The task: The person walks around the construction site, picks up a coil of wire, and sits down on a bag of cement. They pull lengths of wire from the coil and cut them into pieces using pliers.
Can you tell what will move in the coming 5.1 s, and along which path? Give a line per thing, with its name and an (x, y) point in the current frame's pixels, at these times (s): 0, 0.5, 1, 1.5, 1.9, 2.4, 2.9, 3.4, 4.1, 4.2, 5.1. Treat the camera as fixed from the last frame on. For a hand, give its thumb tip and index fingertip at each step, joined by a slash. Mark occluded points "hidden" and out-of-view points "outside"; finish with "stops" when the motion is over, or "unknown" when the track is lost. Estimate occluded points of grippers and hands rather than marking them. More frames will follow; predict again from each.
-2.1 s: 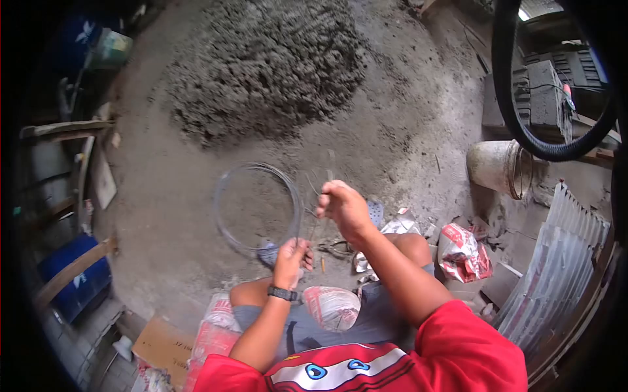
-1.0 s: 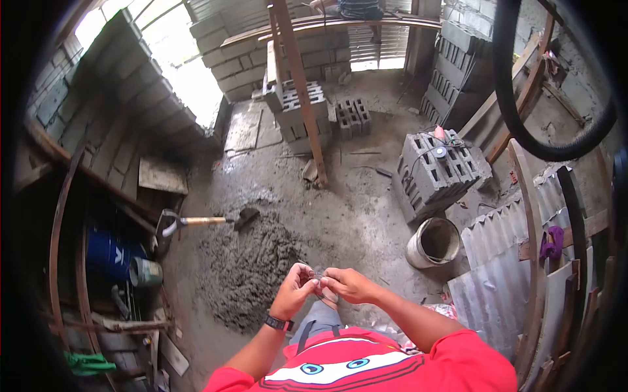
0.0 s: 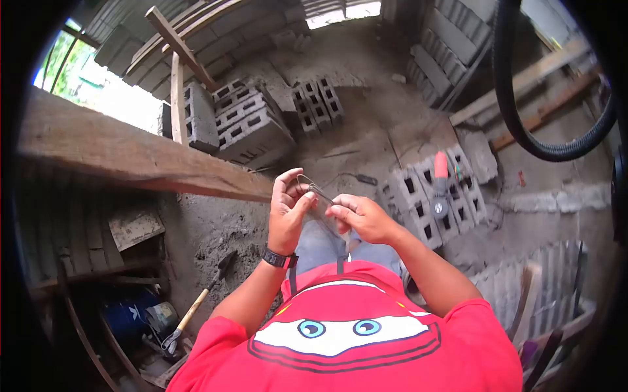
bunch of bent wire pieces: (318, 191) (298, 38) outside hidden hidden hidden hidden hidden hidden hidden hidden
left hand: (313, 194)/(301, 168) (282, 178)/(288, 175) (294, 196)/(292, 198) (331, 214)/(333, 221) (330, 239)/(334, 242) (366, 292)/(369, 290) (349, 353)/(354, 348) outside outside outside outside
right hand: (333, 206)/(330, 214) (302, 36)/(304, 44) outside (188, 52)/(187, 52) (204, 153)/(203, 154) (296, 248)/(298, 241) (267, 371)/(265, 365) outside outside outside (335, 382)/(337, 377)

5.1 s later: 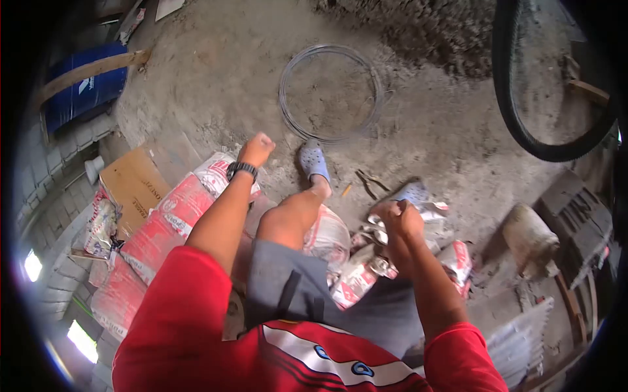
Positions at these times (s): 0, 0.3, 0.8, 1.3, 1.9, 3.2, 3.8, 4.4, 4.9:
short straight wire piece: hidden (295, 102) (307, 80) (321, 111) (372, 170) (373, 197) (369, 196) (372, 194) (374, 198)
metal pliers: (371, 182) (371, 182) (369, 178) (390, 180) (425, 295) (382, 202) (378, 208) stops
left hand: (274, 144)/(269, 144) (289, 110)/(282, 108) (291, 93)/(290, 91) (309, 113)/(304, 108) (343, 170)/(340, 167) (352, 194)/(350, 185) stops
right hand: (392, 211)/(399, 205) (369, 193)/(381, 182) (368, 185)/(380, 178) (379, 195)/(388, 190) (409, 326)/(407, 313) (382, 225)/(387, 216) (381, 229)/(386, 223) stops

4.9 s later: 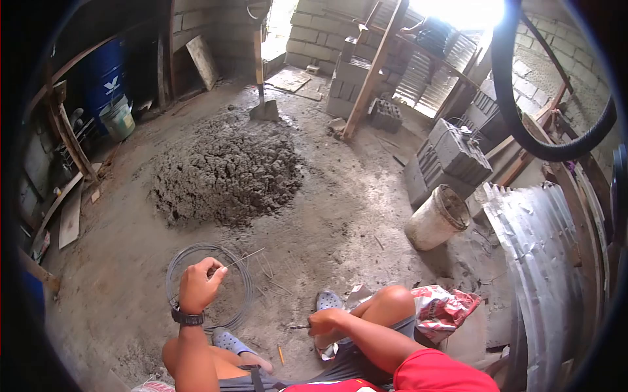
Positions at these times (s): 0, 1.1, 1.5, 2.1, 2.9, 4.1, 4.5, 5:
short straight wire piece: (241, 259) (235, 260) (234, 258) (234, 242) hidden (300, 53) (280, 43) (262, 3)
metal pliers: (304, 326) (304, 327) (297, 324) (273, 304) hidden hidden hidden hidden
left hand: (225, 267)/(220, 267) (222, 268)/(217, 268) (217, 269)/(216, 269) (224, 252)/(223, 254) (151, 215)/(151, 223) (297, 50)/(297, 52) (283, 40)/(284, 40) (266, 3)/(266, 9)
right hand: (312, 331)/(319, 328) (309, 333)/(319, 327) (306, 327)/(314, 325) (287, 305)/(296, 303) (441, 151)/(438, 158) (342, 45)/(343, 50) (317, 30)/(317, 34) (320, 36)/(319, 39)

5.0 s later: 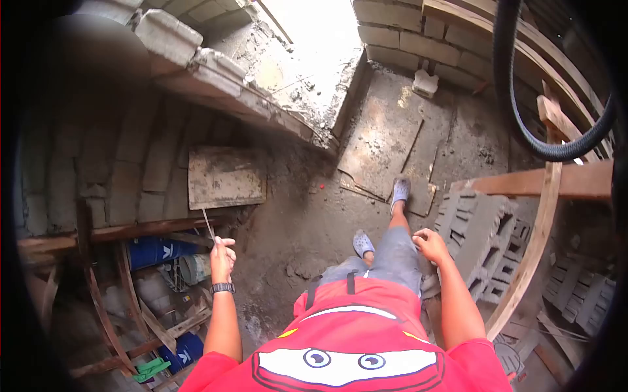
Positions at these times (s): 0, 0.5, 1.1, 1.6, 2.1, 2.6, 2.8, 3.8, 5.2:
short straight wire piece: (209, 226) (140, 154) (239, 125) (300, 115) (336, 228) (373, 349) (381, 377) outside hidden
left hand: (217, 236)/(233, 243) (152, 151)/(172, 152) (180, 134)/(188, 138) (299, 125)/(299, 141) (340, 117)/(329, 132) (397, 329)/(388, 317) (378, 377)/(378, 365) outside (519, 340)/(509, 346)
right hand: (414, 235)/(415, 233) (421, 160)/(421, 162) (433, 132)/(436, 137) (473, 168)/(476, 173) (420, 267)/(420, 271) (368, 345)/(367, 343) (344, 362)/(343, 359) outside unknown

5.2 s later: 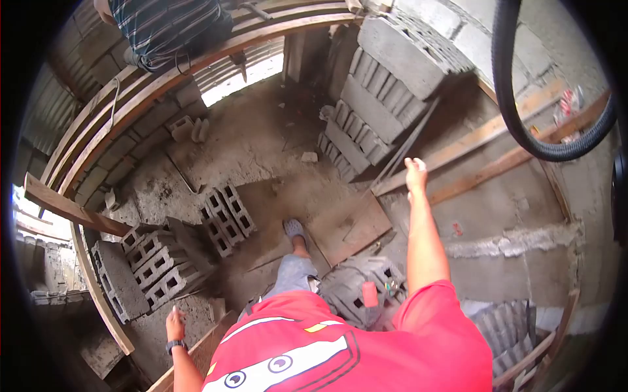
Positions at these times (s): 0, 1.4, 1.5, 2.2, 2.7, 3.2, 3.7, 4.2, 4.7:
short straight wire piece: hidden (193, 268) (197, 275) (201, 308) (238, 349) (241, 343) (304, 357) outside hidden
pair of long metal rods: (408, 143) (320, 26) (306, 29) hidden hidden (113, 185) (107, 148) (52, 161) hidden
left hand: (175, 304)/(184, 315) (198, 276)/(212, 284) (201, 283)/(215, 290) (206, 312)/(222, 313) (243, 349)/(258, 343) (252, 343)/(264, 334) (309, 352)/(313, 336) outside/(302, 379) outside
right hand: (406, 156)/(413, 156) outside unknown

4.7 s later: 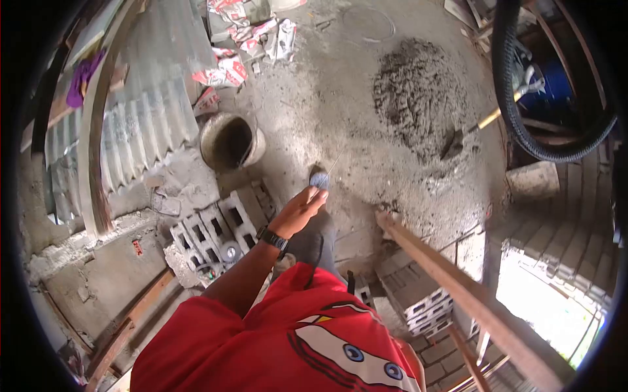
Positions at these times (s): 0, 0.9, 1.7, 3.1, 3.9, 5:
short straight wire piece: hidden hidden outside (385, 7) hidden outside
metal pliers: (324, 24) (324, 24) (324, 24) (324, 24) (341, 16) outside
left hand: (322, 191)/(321, 201) (287, 48)/(276, 56) outside (382, 1)/(383, 3) outside outside
right hand: (383, 347)/(381, 345) (370, 42)/(382, 55) outside (328, 21)/(334, 24) (344, 7)/(339, 9) outside

